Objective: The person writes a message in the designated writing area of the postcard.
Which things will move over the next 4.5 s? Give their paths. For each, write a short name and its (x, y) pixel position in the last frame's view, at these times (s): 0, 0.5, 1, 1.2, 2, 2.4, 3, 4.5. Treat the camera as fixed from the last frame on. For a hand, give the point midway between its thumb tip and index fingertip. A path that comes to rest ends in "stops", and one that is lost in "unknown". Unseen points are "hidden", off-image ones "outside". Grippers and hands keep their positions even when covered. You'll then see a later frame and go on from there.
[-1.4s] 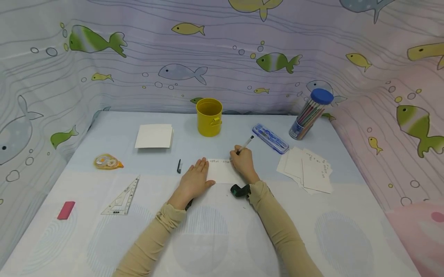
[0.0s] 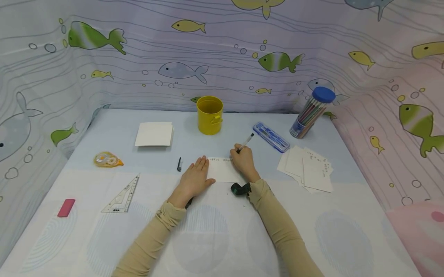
clear pen with black grip: (243, 145) (242, 145) (243, 145) (242, 145) (244, 147) (243, 147) (252, 146) (259, 150)
right hand: (232, 154) (232, 154) (232, 154) (232, 155) (234, 155) (233, 155) (236, 152) (240, 148)

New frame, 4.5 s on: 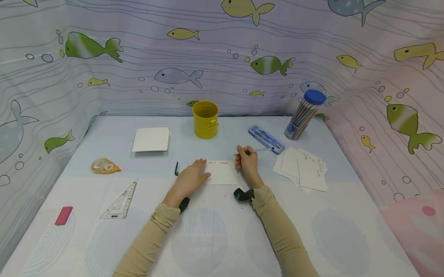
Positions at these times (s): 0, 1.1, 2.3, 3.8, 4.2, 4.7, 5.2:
clear pen with black grip: (254, 152) (255, 152) (254, 154) (254, 153) (252, 154) (248, 154) (245, 155)
black pen cap: (176, 168) (175, 161) (181, 164) (208, 152) (211, 155) (217, 159) (219, 160)
left hand: (203, 168) (176, 159) (178, 163) (207, 151) (208, 153) (212, 157) (216, 159)

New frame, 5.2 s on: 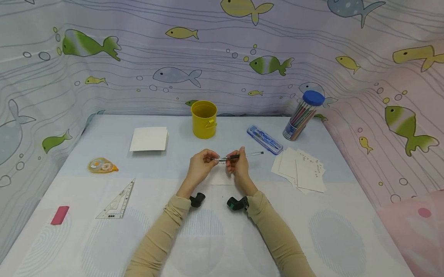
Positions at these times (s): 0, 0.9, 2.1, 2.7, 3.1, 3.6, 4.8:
black pen cap: (218, 160) (217, 158) (220, 159) (220, 157) (219, 157) (217, 155) (229, 151)
left hand: (214, 160) (215, 157) (217, 159) (215, 157) (213, 155) (210, 152) (200, 148)
right hand: (231, 152) (225, 154) (226, 157) (226, 156) (223, 155) (220, 153) (232, 150)

